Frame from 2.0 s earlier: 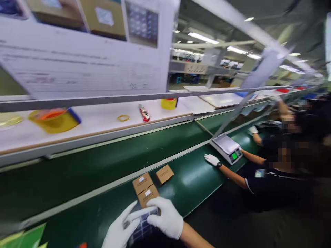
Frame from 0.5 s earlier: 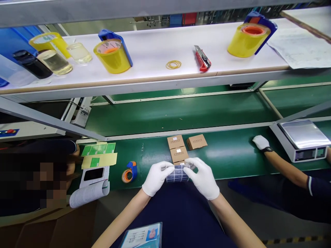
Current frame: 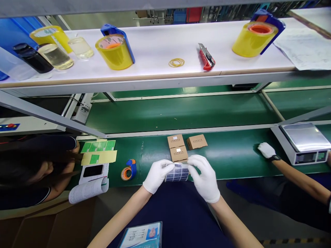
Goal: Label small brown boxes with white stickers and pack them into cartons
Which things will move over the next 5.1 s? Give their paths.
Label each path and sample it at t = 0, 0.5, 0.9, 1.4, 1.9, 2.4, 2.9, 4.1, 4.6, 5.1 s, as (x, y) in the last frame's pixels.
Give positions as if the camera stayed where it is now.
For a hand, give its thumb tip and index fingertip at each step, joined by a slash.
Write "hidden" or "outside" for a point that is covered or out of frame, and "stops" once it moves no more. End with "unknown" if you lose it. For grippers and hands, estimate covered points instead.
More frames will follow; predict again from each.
sheet of white stickers: (177, 173) (177, 172) (179, 172) (178, 163) (176, 162) (176, 163) (166, 163) (152, 155) stops
metal tweezers: (185, 163) (183, 156) (184, 153) (203, 126) (199, 128) (198, 128) (214, 131) hidden hidden (182, 148)
left hand: (175, 165)/(176, 167) (180, 164)/(183, 167) (188, 164)/(189, 162) (180, 151)/(182, 152) (178, 150)/(179, 151) (177, 150)/(179, 151) (165, 151)/(166, 151) (176, 146)/(177, 138) (165, 186)/(163, 181) (175, 199)/(173, 194)
right hand: (190, 166)/(186, 161) (188, 166)/(188, 152) (188, 162)/(186, 150) (204, 134)/(202, 125) (200, 135)/(198, 126) (200, 135)/(196, 126) (210, 138)/(214, 130) (209, 172)/(217, 165) unknown

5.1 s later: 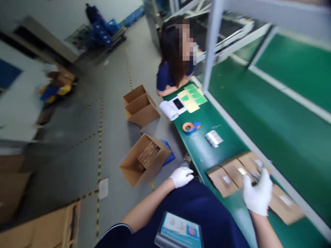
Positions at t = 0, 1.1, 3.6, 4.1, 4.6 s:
small brown box: (223, 181) (222, 184) (137, 165) hidden hidden
small brown box: (284, 205) (243, 210) (145, 173) hidden hidden
metal tweezers: (257, 175) (301, 235) hidden hidden (256, 238)
left hand: (193, 177)/(194, 174) (222, 205)/(243, 199) (144, 165)/(144, 166) (149, 148)/(152, 147) (204, 154)/(206, 153)
right hand: (251, 176)/(267, 169) (282, 232)/(298, 232) unknown

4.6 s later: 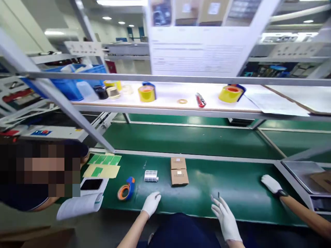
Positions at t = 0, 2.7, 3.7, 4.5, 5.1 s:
small brown box: (322, 180) (322, 180) (322, 180) (322, 180) (238, 177)
metal tweezers: (218, 197) (195, 179) (189, 190) hidden hidden
left hand: (159, 195)/(160, 192) (179, 178)/(179, 170) stops
right hand: (220, 203)/(220, 197) (202, 178)/(199, 176) (196, 192)/(195, 189) (197, 186)/(198, 182) (245, 173)/(252, 163)

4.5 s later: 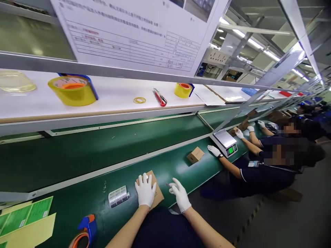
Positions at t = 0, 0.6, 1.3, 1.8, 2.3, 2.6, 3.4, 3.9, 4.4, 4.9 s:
small brown box: (195, 155) (198, 153) (170, 169) (164, 171) stops
metal tweezers: hidden hidden hidden (168, 158) (162, 159) (162, 160) (177, 156) hidden hidden hidden
right hand: (174, 185)/(173, 179) (200, 153)/(202, 144) (169, 169)/(174, 157) (171, 164)/(168, 158) (165, 166)/(160, 159) (165, 166)/(161, 159) (176, 164)/(177, 156) (179, 181)/(179, 178) (181, 179)/(181, 175) (183, 174)/(184, 168)

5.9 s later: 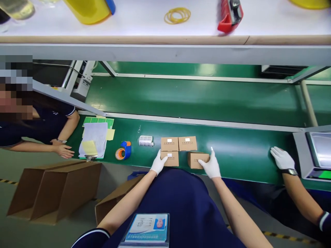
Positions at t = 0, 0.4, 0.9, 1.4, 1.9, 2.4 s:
small brown box: (199, 161) (187, 158) stops
right hand: (200, 159)/(212, 148) (188, 157)/(199, 144) (195, 153)/(194, 156) (190, 153)/(189, 155) (190, 153)/(189, 155) (196, 150)/(199, 149)

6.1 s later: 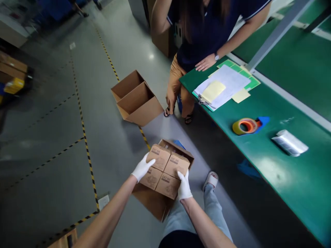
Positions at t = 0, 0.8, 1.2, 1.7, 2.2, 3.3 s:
sheet of white stickers: (290, 143) (290, 143) (290, 143) (290, 143) (290, 143) (299, 150)
small brown box: (159, 157) (170, 150) (168, 150) hidden hidden hidden
small brown box: (151, 177) (163, 162) (163, 161) hidden hidden hidden
small brown box: (177, 166) (180, 157) (179, 156) hidden hidden hidden
small brown box: (169, 186) (173, 168) (172, 167) hidden hidden hidden
left hand: (155, 160)/(153, 152) (167, 150)/(166, 148) (166, 151)/(164, 149) unknown

